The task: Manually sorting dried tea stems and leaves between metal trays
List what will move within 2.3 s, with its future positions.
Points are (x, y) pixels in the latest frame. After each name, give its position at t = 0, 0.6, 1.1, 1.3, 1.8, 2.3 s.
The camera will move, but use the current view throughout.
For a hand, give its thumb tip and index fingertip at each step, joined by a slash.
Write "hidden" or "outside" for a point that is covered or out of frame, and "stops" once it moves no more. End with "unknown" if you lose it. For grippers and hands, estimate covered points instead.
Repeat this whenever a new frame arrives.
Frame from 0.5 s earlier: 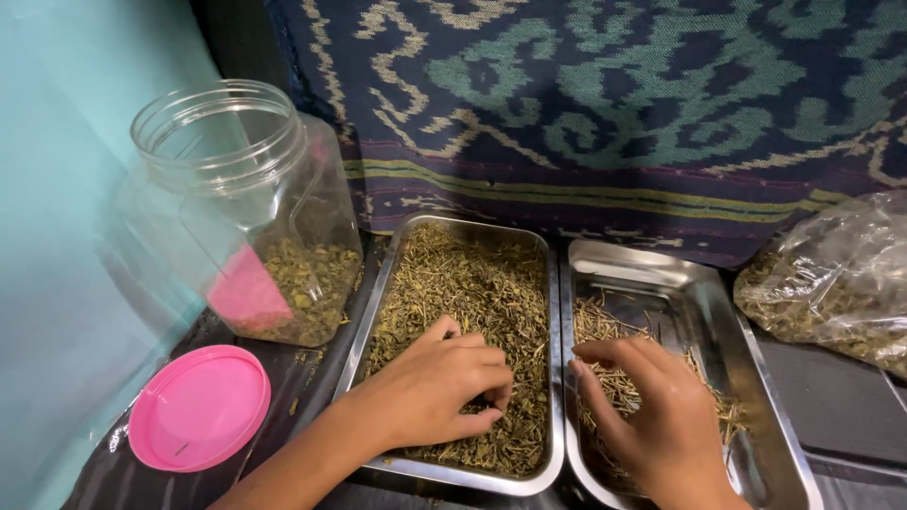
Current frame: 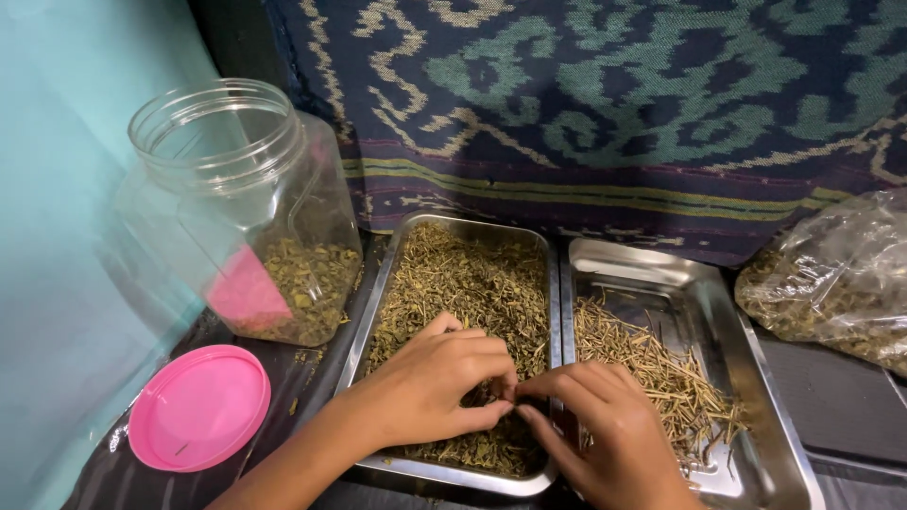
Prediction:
small dried tea sprig: (514, 401) (524, 398) (526, 399) (531, 399) (539, 394) hidden
left hand: (513, 410)/(501, 404) (519, 401)/(516, 394) (519, 402)/(522, 392) (524, 396)/(526, 390) (532, 405)/(537, 390) (489, 341)/(489, 341)
right hand: (523, 412)/(523, 394) (530, 411)/(529, 402) (534, 405)/(531, 406) (539, 402)/(529, 405) (545, 398)/(535, 388) (542, 395)/(531, 387)

